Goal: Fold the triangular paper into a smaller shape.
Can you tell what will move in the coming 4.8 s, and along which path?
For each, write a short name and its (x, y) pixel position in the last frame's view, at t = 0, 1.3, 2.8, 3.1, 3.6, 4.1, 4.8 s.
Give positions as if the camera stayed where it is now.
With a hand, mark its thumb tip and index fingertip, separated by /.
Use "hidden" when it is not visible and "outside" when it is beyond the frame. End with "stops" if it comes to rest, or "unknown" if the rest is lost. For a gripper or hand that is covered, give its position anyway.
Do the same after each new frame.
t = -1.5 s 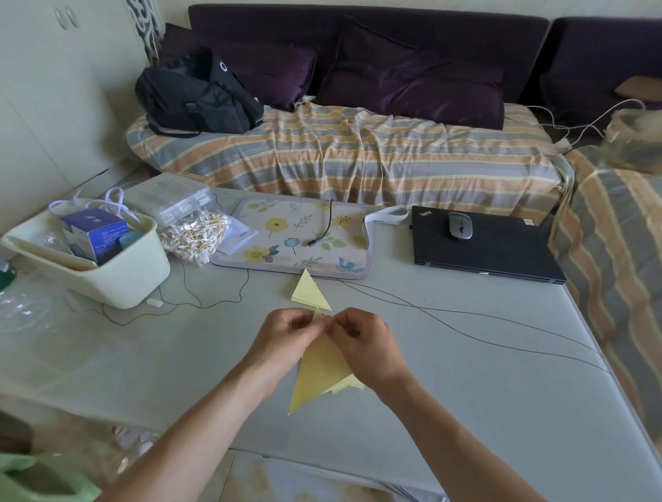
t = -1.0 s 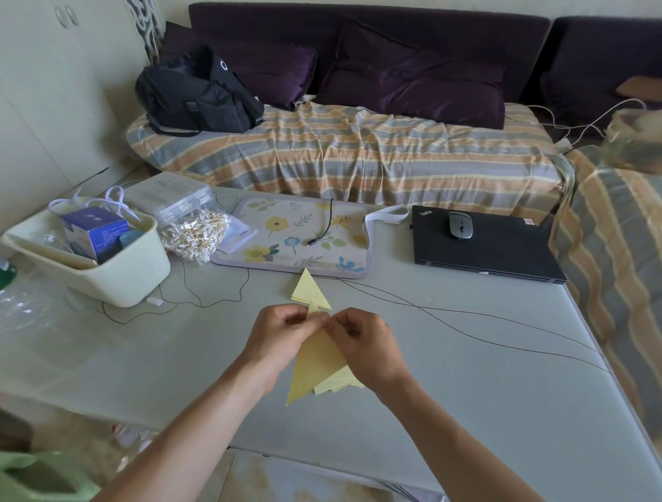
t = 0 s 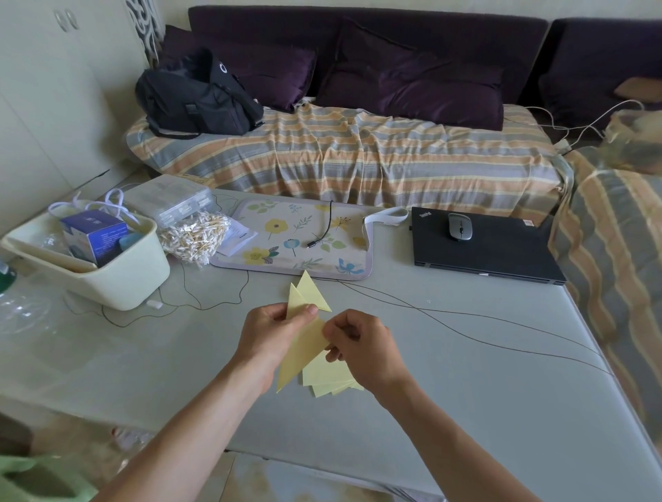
yellow paper folded into a triangle: (305, 338) (318, 344) (323, 345) (320, 344) (320, 350) (321, 348) (327, 348)
left hand: (315, 305)/(313, 318) (317, 329)/(318, 333) (316, 329)/(318, 333) (310, 323)/(313, 329) (313, 328)/(315, 331) (303, 328)/(308, 331) (300, 330)/(304, 333)
right hand: (332, 331)/(328, 340) (342, 334)/(339, 335) (334, 338)/(332, 341) (341, 329)/(341, 336) (334, 333)/(333, 336) (339, 329)/(339, 333) (338, 331)/(340, 335)

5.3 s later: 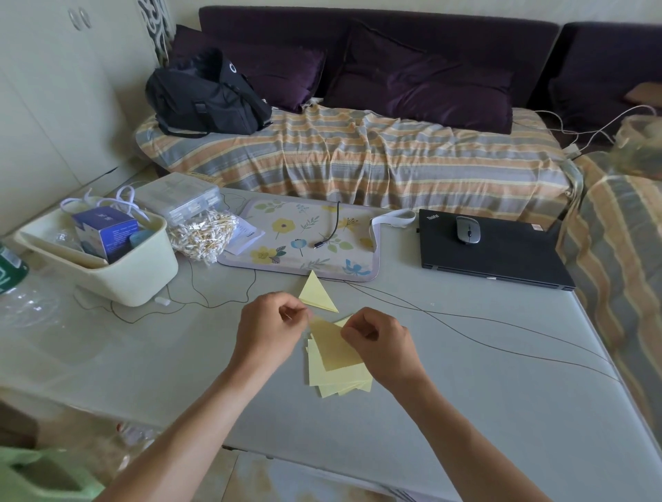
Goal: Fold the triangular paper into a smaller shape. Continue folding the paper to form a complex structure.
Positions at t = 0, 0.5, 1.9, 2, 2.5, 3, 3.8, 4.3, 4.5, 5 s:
yellow paper folded into a triangle: (333, 347) (321, 353) (325, 343) (324, 342) (318, 330) (310, 318) (322, 292) (312, 279) stops
yellow paper sheet: (335, 377) (335, 377) (335, 377) (335, 377) (335, 377) (335, 377) (335, 377) (335, 377) (329, 359) (328, 353)
left hand: (307, 313)/(307, 318) (312, 309)/(312, 313) (322, 308)/(314, 326) (322, 309)/(321, 323) (324, 316)/(323, 317) (317, 323)/(315, 322) (294, 349)/(300, 343) (295, 348)/(301, 341) (299, 351)/(305, 346) (301, 362)/(308, 359)
right hand: (348, 331)/(349, 336) (334, 341)/(337, 345) (338, 325)/(336, 336) (342, 326)/(340, 338) (346, 327)/(343, 338) (347, 332)/(342, 337) (356, 319)/(346, 318) (330, 338)/(345, 316) (324, 365)/(340, 323) (323, 365)/(342, 330)

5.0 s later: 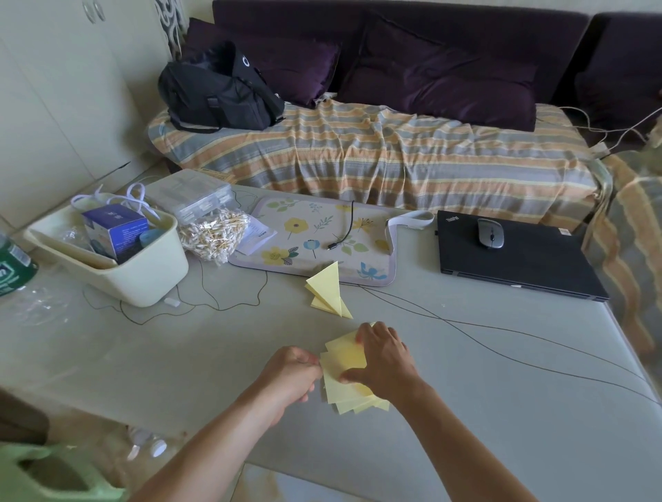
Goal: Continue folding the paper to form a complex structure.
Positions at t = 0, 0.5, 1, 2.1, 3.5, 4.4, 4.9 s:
yellow paper sheet: (344, 366) (347, 359) (345, 343) (341, 349) (349, 343) (339, 346) (351, 364)
left hand: (314, 373)/(322, 370) (322, 358)/(317, 358) (318, 328)/(316, 325) (326, 308)/(343, 322) (310, 313)/(324, 332) (342, 322)/(343, 319) (353, 357)/(353, 338)
right hand: (337, 375)/(357, 339) (338, 341)/(347, 343) (360, 342)/(359, 344) (351, 348)/(335, 327) (362, 323)/(365, 339) (352, 349)/(335, 333) (354, 333)/(356, 319)

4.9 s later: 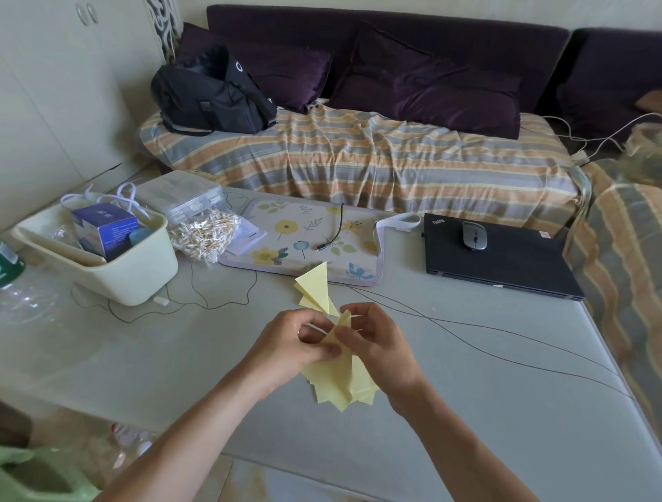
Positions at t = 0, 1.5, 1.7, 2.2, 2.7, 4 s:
yellow paper sheet: (335, 357) (329, 344) stops
left hand: (338, 351)/(338, 333) (328, 322)/(336, 311) (328, 324)/(333, 311) (328, 321)/(332, 309) (332, 322)/(336, 309) (327, 323)/(331, 317)
right hand: (339, 328)/(342, 315) (352, 314)/(350, 330) (358, 310)/(350, 322) (361, 307)/(359, 324) (349, 313)/(347, 330) (348, 316)/(346, 334)

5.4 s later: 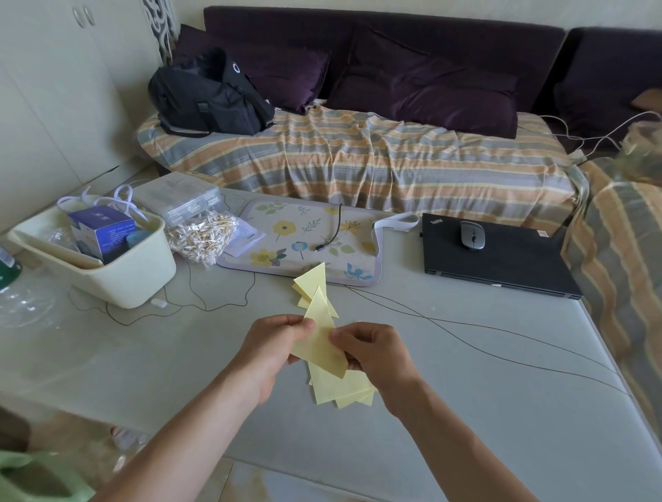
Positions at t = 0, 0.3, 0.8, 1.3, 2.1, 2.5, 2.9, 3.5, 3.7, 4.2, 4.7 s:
yellow paper sheet: (320, 338) (312, 355) (322, 363) (322, 352) (319, 338) (333, 354) (332, 329) (324, 336) (325, 332) (325, 334) (327, 339)
left hand: (312, 325)/(315, 326) (314, 310)/(312, 317) (326, 322)/(324, 333) (323, 318)/(324, 326) (318, 331)/(310, 324) (315, 343)/(312, 335) (325, 347)/(321, 349) (302, 323)/(302, 319) (303, 321)/(304, 312) (304, 320)/(315, 315) (317, 320)/(320, 321)
right hand: (330, 333)/(328, 342) (326, 346)/(327, 352) (327, 335)/(331, 347) (331, 331)/(333, 342) (339, 336)/(339, 345) (345, 330)/(352, 325) (338, 334)/(345, 329) (340, 340)/(339, 327) (343, 331)/(341, 318) (342, 331)/(331, 322) (353, 335)/(333, 317)

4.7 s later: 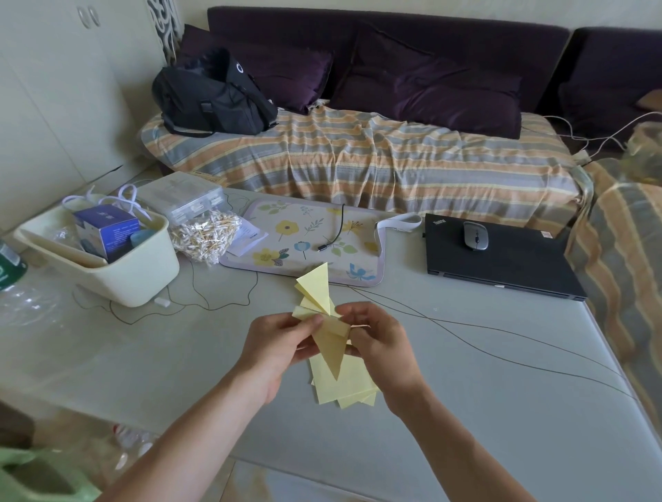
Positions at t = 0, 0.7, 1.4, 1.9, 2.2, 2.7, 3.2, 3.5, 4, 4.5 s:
yellow paper sheet: (330, 340) (330, 350) (332, 367) (314, 346) (329, 364) (334, 363) (332, 370) (329, 366) (324, 348) (327, 349)
left hand: (320, 320)/(323, 321) (322, 316)/(325, 319) (329, 325)/(332, 325) (300, 307)/(305, 309) (325, 321)/(327, 322) (330, 324)/(329, 324) (332, 325)/(331, 334) (318, 319)/(321, 328) (304, 308)/(311, 310) (313, 339)/(322, 313)
right hand: (356, 335)/(336, 317) (336, 327)/(331, 336) (332, 326)/(332, 342) (335, 341)/(330, 349) (332, 332)/(331, 341) (337, 328)/(337, 335) (333, 332)/(334, 345) (330, 334)/(331, 346) (340, 332)/(337, 344) (347, 336)/(340, 335)

